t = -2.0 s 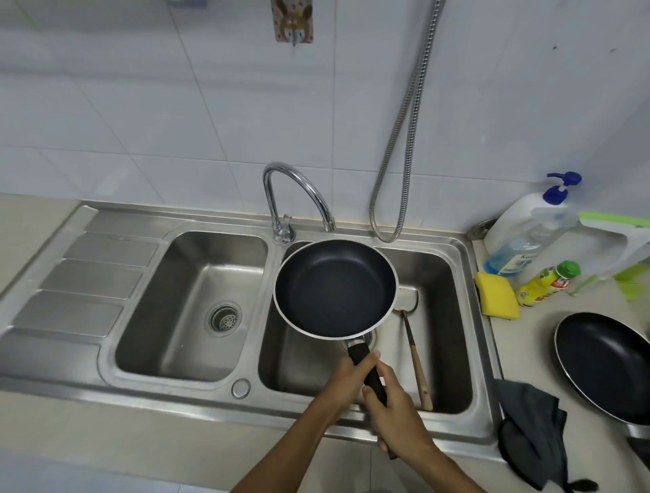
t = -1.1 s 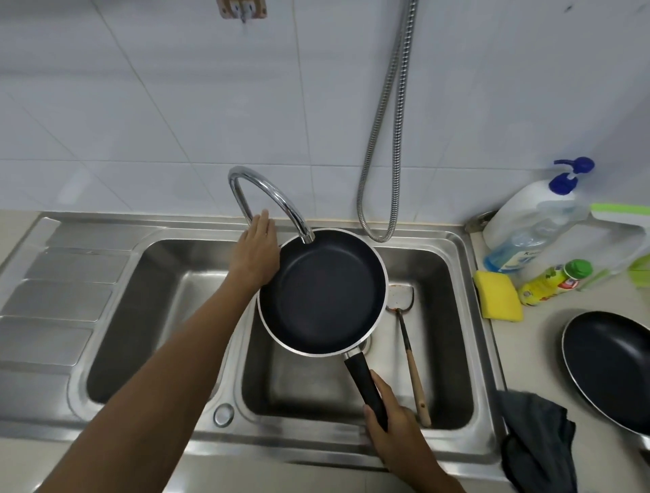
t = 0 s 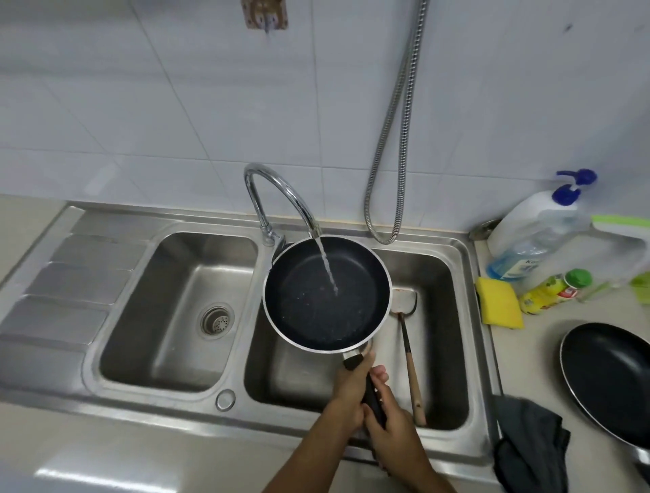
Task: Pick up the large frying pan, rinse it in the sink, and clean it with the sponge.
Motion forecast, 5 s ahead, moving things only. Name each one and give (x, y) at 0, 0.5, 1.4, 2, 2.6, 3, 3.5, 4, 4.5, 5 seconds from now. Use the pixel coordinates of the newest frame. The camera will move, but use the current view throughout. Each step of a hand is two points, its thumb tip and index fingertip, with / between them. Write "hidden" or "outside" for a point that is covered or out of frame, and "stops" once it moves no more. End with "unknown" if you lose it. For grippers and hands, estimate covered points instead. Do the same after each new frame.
large black frying pan with purple underside: (327, 295) (345, 296) (340, 311) (330, 295) (350, 285) (357, 297) (370, 287) (370, 284) (384, 282) (382, 274)
chrome faucet lever: (278, 246) (278, 246) (278, 246) (278, 246) (278, 246) (278, 246) (278, 246) (278, 246) (278, 246) (270, 225)
left hand: (380, 353)/(381, 366) (383, 367)/(397, 385) (389, 400)/(395, 411) (379, 377)/(385, 387) (400, 372)/(403, 378) (418, 372)/(415, 384) (425, 347)/(419, 375) (416, 333)/(429, 383) (267, 268)/(285, 289) (279, 229)/(275, 224)
right hand: (360, 406)/(364, 366) (375, 401)/(371, 383) (387, 434)/(379, 403) (383, 412)/(374, 384) (385, 403)/(387, 369) (396, 414)/(405, 367) (409, 418)/(415, 362) (414, 413)/(426, 352) (419, 404)/(435, 352) (421, 401)/(435, 347)

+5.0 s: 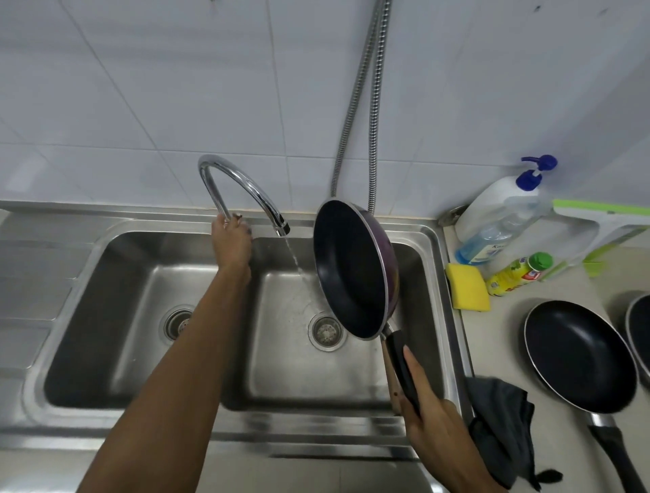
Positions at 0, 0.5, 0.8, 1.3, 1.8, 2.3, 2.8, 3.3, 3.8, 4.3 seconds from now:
large black frying pan with purple underside: (355, 269) (350, 278) (340, 298) (330, 321) (328, 338) (356, 375) (383, 357) (412, 316) (409, 294) (397, 281)
dark gray cloth: (502, 427) (502, 427) (502, 427) (502, 427) (501, 412) (298, 316) (306, 303) (346, 299) (357, 317) (450, 213)
left hand: (243, 226)/(239, 220) (315, 333)/(316, 335) (376, 356)/(381, 373) (390, 391)/(390, 423) (344, 449)/(320, 469) outside outside (351, 449)/(336, 458) (359, 416)/(344, 426) (364, 412)/(344, 421)
right hand: (400, 395)/(412, 342) (386, 408)/(395, 352) (365, 420)/(361, 370) (376, 442)/(366, 412) (510, 418)/(506, 394) (279, 344)/(281, 298) (280, 335)/(293, 288) (323, 324)/(326, 279) (336, 338)/(328, 295) (446, 265)/(435, 218)

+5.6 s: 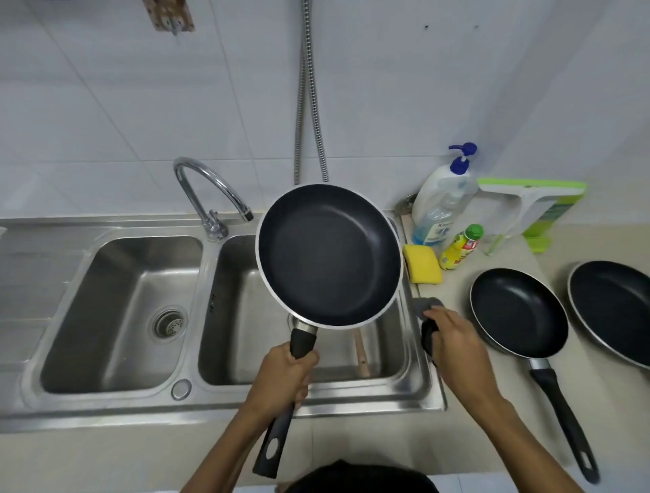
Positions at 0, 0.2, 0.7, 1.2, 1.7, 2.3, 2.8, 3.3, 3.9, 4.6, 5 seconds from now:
large black frying pan with purple underside: (329, 256) (329, 261) (337, 256) (348, 306) (372, 339) outside outside outside outside outside outside
dark gray cloth: (430, 320) (450, 343) (456, 358) stops
left hand: (317, 359)/(302, 363) (320, 364)/(307, 371) (368, 342)/(376, 365) (387, 374)/(402, 398) (407, 414)/(419, 426) outside outside outside outside outside outside
right hand: (445, 341)/(432, 317) (446, 379)/(443, 349) (384, 356)/(370, 342) (397, 412)/(388, 378) (417, 453)/(410, 420) outside outside outside outside outside outside

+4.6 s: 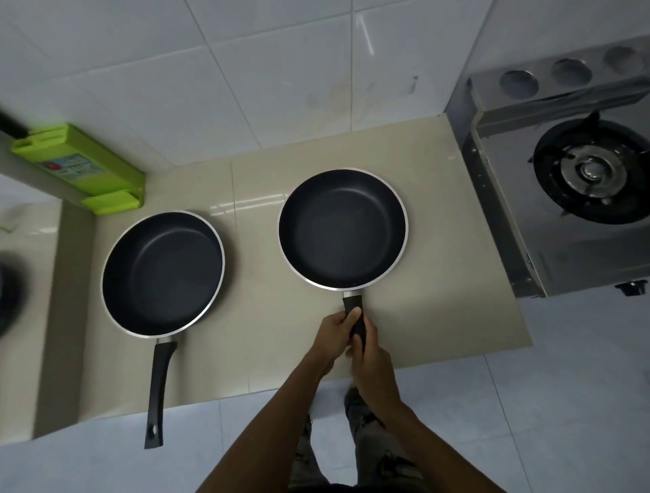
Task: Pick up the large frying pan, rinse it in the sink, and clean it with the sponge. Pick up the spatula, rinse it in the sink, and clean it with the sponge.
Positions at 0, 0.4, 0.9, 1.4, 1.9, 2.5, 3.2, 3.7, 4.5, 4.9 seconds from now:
large black frying pan with purple underside: (343, 230) (337, 236) (288, 277) hidden hidden hidden hidden hidden hidden hidden
left hand: (357, 309)/(363, 329) (354, 318)/(353, 336) (177, 396)/(166, 368) outside outside outside outside outside outside outside
right hand: (357, 335)/(363, 316) (348, 341)/(364, 320) (198, 382)/(215, 344) outside outside outside outside outside outside outside

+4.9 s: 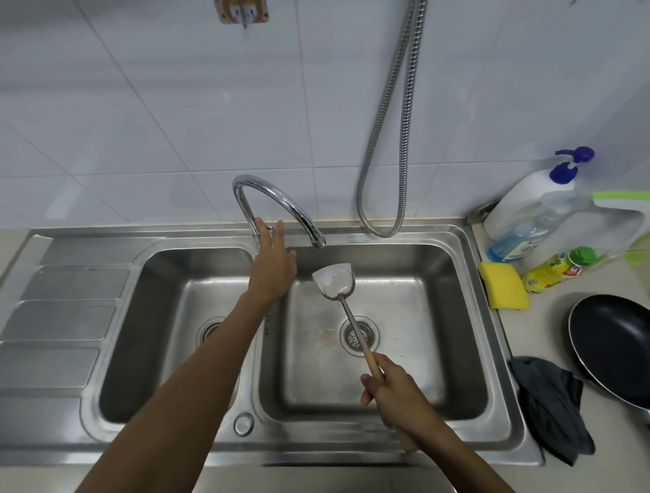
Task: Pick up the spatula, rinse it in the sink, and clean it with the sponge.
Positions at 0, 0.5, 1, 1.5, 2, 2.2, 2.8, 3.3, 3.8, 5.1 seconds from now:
metal spatula with wooden handle: (366, 349) (360, 331) (351, 336) (352, 343) (356, 344) (345, 341) (349, 340) (361, 334) stops
yellow sponge: (504, 286) (504, 286) (499, 280) (355, 268) (355, 261) (347, 291) (351, 288) (388, 256) (386, 257) (399, 250)
left hand: (292, 252)/(279, 223) (366, 318)/(377, 332) (356, 322)/(361, 338) (362, 324)/(365, 341) (365, 328)/(365, 345) (354, 320)/(356, 338) (361, 321)/(357, 338) (364, 340)/(365, 321) (357, 348)/(361, 324) (361, 322)/(373, 333)
right hand: (366, 372)/(360, 358) (369, 345)/(363, 340) (488, 298)/(505, 291) (360, 285)/(360, 278) (363, 268)/(365, 272) (349, 299)/(348, 299) (355, 300)/(353, 297) (389, 254)/(390, 256) (385, 258)/(385, 261) (402, 263)/(407, 259)

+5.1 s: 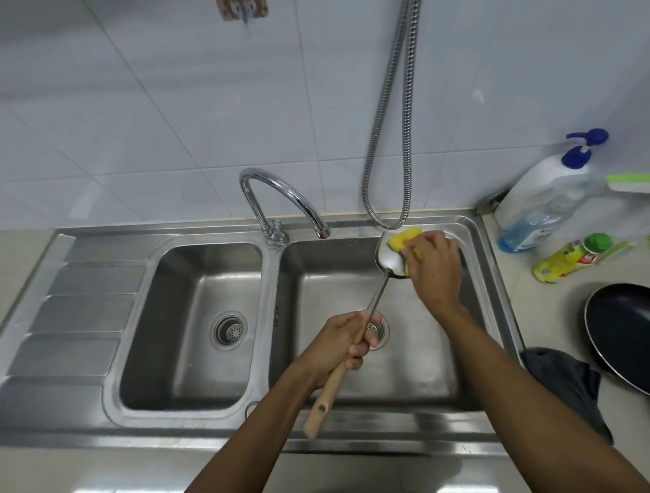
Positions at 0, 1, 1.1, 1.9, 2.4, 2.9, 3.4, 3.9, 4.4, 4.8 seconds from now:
metal spatula with wooden handle: (364, 325) (360, 334) (359, 334) (369, 336) (352, 342) (361, 316) (358, 312) (373, 339) (380, 346) (381, 353)
yellow sponge: (405, 241) (506, 264) (507, 263) (511, 271) stops
chrome faucet lever: (276, 230) (276, 230) (276, 230) (277, 227) (280, 248) stops
left hand: (366, 312)/(379, 323) (360, 318)/(377, 327) (360, 317)/(376, 326) (295, 236)/(284, 212) (285, 294)/(282, 264) (355, 318)/(364, 323) (349, 309)/(357, 314) (362, 328)/(366, 332) (379, 346)/(383, 344) (347, 315)/(337, 312)
right hand: (409, 253)/(414, 250) (489, 284)/(509, 268) (483, 280)/(508, 260) (371, 339)/(364, 342) (354, 341)/(348, 345) (363, 320)/(350, 323) (360, 317)/(344, 320) (374, 343)/(363, 347) (385, 374)/(382, 340) (382, 353)/(375, 341)

